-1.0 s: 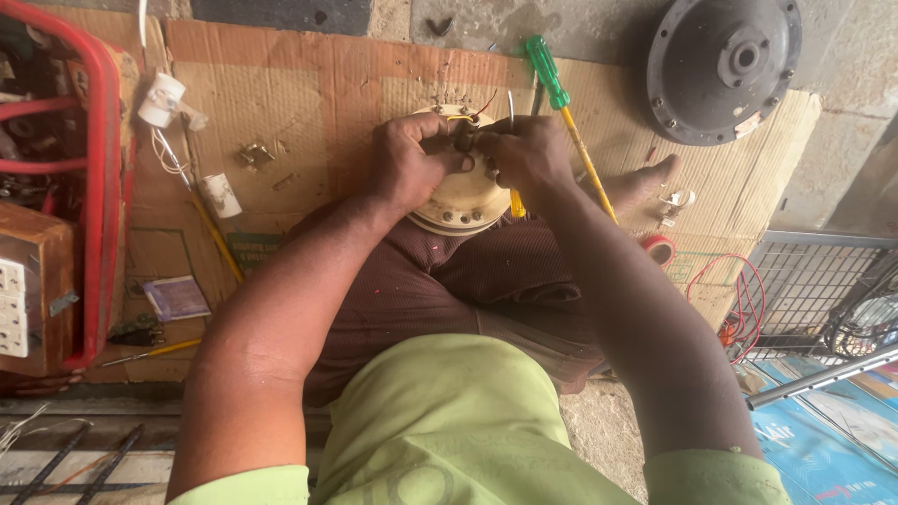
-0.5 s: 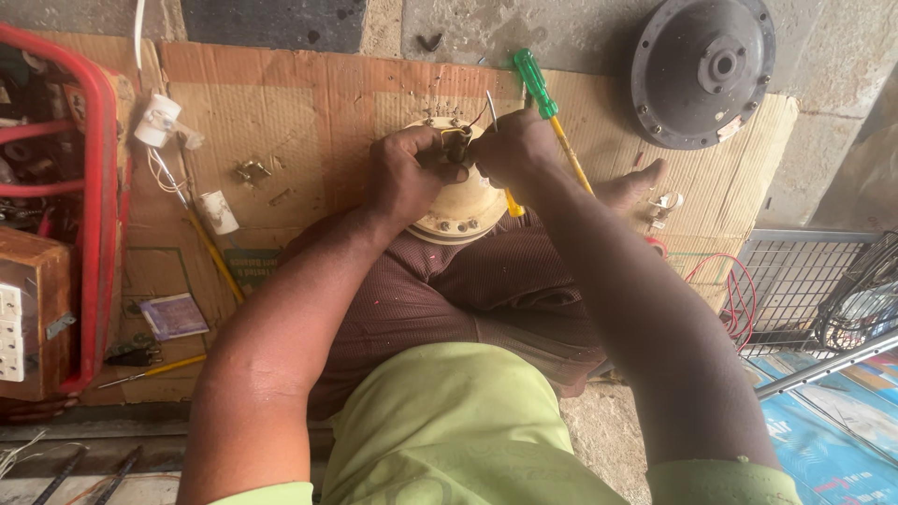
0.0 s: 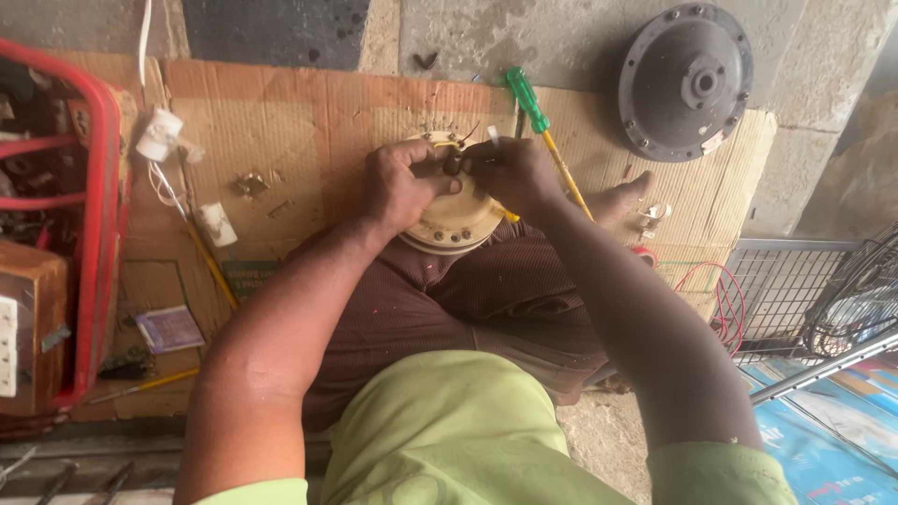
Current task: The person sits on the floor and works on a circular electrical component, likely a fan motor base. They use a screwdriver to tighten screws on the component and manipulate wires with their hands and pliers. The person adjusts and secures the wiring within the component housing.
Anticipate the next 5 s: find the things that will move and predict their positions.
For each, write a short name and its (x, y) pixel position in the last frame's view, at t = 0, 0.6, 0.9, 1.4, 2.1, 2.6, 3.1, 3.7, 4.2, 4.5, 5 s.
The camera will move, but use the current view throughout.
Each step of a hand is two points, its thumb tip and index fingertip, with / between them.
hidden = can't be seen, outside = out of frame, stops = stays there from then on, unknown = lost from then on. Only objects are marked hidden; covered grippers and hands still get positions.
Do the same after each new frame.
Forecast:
cream round fan motor housing: (449, 196) (448, 192) (447, 188) (451, 194) (455, 194) (453, 196) (457, 204) (470, 208) (460, 211) (452, 210) (441, 198)
small yellow-handled screwdriver: (501, 175) (492, 168) (500, 169) (514, 186) (527, 185) (492, 177) (527, 198) (495, 223) (499, 201) (488, 187) (481, 173)
left hand: (459, 180)/(454, 156) (456, 182)/(455, 156) (456, 179)/(455, 152) (451, 182)/(457, 155) (450, 166)/(453, 156) (457, 136)/(444, 99) (479, 149)/(477, 145) (478, 130)/(477, 144) (480, 140)/(480, 145) (469, 150)/(475, 139) (456, 153)/(454, 139)
right hand: (472, 167)/(467, 161) (470, 159)/(465, 155) (466, 166)/(465, 162) (482, 166)/(474, 165) (495, 166)/(488, 163) (459, 167)/(475, 180) (530, 199)/(525, 171) (495, 222)/(490, 210) (472, 182)/(476, 196) (448, 170)/(458, 193) (449, 166)/(465, 169)

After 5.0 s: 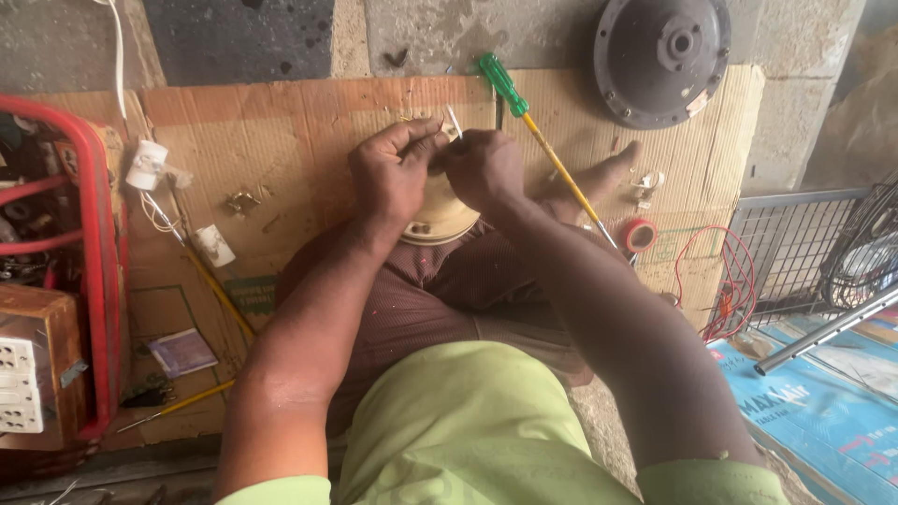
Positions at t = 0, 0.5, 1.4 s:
small yellow-handled screwdriver: (470, 157) (481, 166) (508, 150)
right hand: (437, 154)/(454, 155) (455, 161)/(459, 177) (465, 135)/(480, 137)

